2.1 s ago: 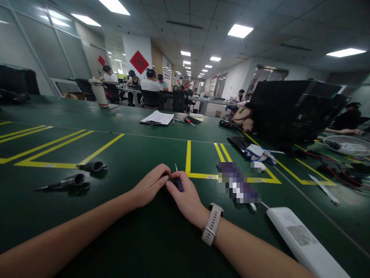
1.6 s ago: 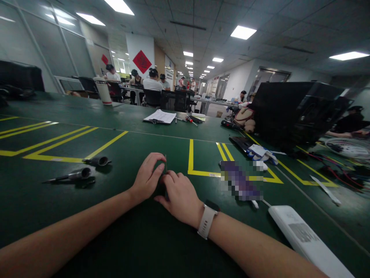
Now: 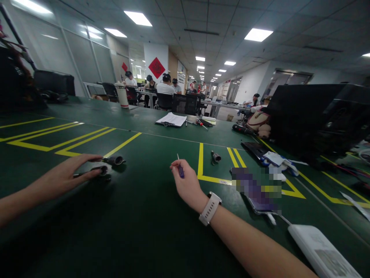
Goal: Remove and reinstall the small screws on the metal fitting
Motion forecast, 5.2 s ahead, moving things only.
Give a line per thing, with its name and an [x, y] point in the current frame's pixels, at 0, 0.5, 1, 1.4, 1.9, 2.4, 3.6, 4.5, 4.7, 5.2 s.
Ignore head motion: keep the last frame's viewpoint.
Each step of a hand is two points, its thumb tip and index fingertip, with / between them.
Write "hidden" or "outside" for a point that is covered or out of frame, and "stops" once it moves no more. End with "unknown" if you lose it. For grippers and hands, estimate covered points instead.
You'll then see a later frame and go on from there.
purple-handled screwdriver: [180, 168] [194, 179] [204, 174] [206, 180] [201, 185] [200, 186] [200, 187] [200, 191] [199, 192] [197, 203]
dark metal fitting: [97, 171] [117, 183] [183, 218] [168, 187] [172, 192] [176, 196] [171, 181] [170, 180] [171, 180] [172, 183]
left hand: [102, 168]/[101, 161] [129, 184]/[124, 184] [188, 221]/[186, 221] [175, 195]/[178, 185] [175, 199]/[183, 191] [174, 197]/[186, 195] [175, 189]/[177, 176] [172, 182]/[176, 171] [172, 183]/[177, 172] [175, 186]/[178, 174]
right hand: [174, 168]/[171, 166] [187, 180]/[183, 178] [195, 173]/[193, 170] [199, 170]/[202, 184] [191, 177]/[195, 194] [187, 181]/[192, 198] [185, 184]/[184, 190] [187, 187]/[185, 195] [187, 187]/[185, 198] [184, 195]/[178, 198]

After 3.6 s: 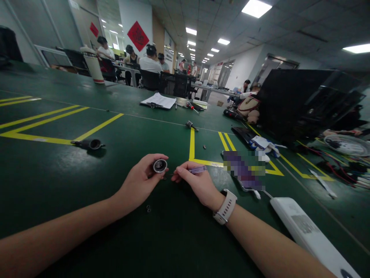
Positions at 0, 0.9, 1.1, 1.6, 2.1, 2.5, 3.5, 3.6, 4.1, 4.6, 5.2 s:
purple-handled screwdriver: [193, 171] [192, 174] [192, 175] [190, 187] [184, 193] [194, 178] [180, 192] [180, 192] [185, 185] [184, 187] [193, 187]
left hand: [165, 174]/[167, 160] [161, 167]/[165, 155] [162, 168]/[166, 156] [165, 171]/[168, 158] stops
right hand: [176, 168]/[175, 174] [178, 171]/[176, 179] [178, 171]/[177, 182] [176, 179]/[169, 183] [171, 187]/[164, 187] [178, 171]/[174, 182] [169, 187]/[159, 186] [169, 187]/[160, 187] [168, 181]/[169, 195] [164, 188]/[165, 204] [178, 177]/[171, 181]

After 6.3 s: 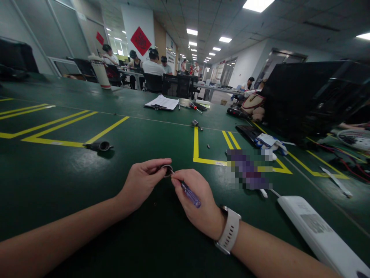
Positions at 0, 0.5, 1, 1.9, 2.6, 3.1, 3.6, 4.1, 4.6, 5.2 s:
purple-handled screwdriver: [187, 190] [187, 187] [186, 196] [194, 189] [186, 194] [184, 197] [183, 199] [183, 197] stops
right hand: [175, 185]/[167, 184] [168, 183]/[169, 195] [168, 193]/[175, 210] [179, 179]/[174, 180] [175, 187]/[168, 188] stops

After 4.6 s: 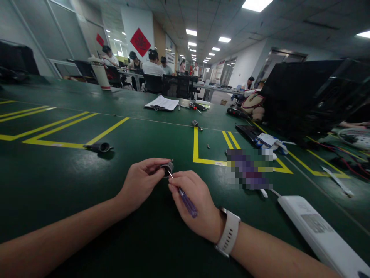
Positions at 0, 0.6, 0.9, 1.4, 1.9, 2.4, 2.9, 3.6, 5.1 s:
purple-handled screwdriver: [184, 198] [185, 198] [187, 197] [190, 191] [191, 194] [190, 194] [197, 187] [202, 194] [204, 190]
left hand: [168, 170]/[172, 162] [169, 171]/[173, 164] [169, 170]/[173, 163] [172, 172]/[172, 162] [171, 173]/[171, 163] [169, 170]/[169, 161] [172, 174]/[171, 163] stops
right hand: [173, 191]/[166, 188] [174, 190]/[167, 189] [175, 189]/[170, 190] [178, 185]/[173, 185] [179, 186]/[173, 188] [178, 188]/[173, 190] [182, 179]/[179, 186] [184, 184]/[183, 193] [186, 180]/[184, 191]

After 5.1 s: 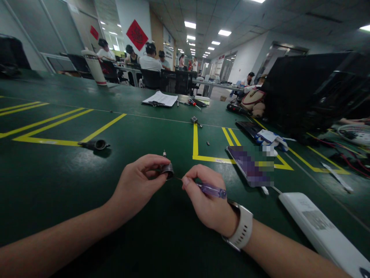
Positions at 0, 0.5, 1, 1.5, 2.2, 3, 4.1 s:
purple-handled screwdriver: [205, 188] [206, 175] [203, 179] [197, 180] [202, 193] [196, 204] [194, 187]
dark metal fitting: [166, 169] [169, 180] [169, 175] [165, 171] [168, 170] [167, 175] [161, 171]
left hand: [171, 174]/[173, 164] [169, 185]/[179, 180] [168, 179]/[175, 174] [172, 171]/[171, 163] [172, 170]/[174, 159] [171, 173]/[176, 166] [170, 175]/[167, 169]
right hand: [186, 178]/[184, 190] [189, 175]/[192, 185] [184, 177]/[187, 187] [180, 179]/[178, 189] [185, 181]/[179, 187] [179, 189]/[174, 192] [178, 184]/[173, 182]

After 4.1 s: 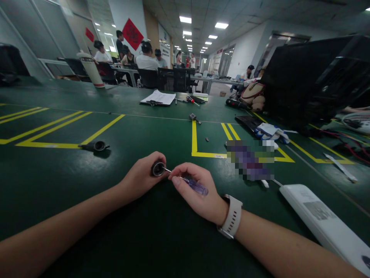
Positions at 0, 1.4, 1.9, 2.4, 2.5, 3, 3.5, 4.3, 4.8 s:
purple-handled screwdriver: [190, 183] [190, 174] [190, 174] [190, 178] [190, 176] [191, 178] [190, 174] stops
left hand: [168, 173]/[165, 167] [164, 175]/[163, 177] stops
right hand: [174, 181]/[169, 179] [182, 169]/[171, 174] [182, 169]/[171, 175] [180, 174]/[170, 183] [181, 171]/[171, 178] [181, 172]/[170, 180] [183, 168]/[171, 173] [185, 167]/[174, 174] [188, 166]/[177, 173]

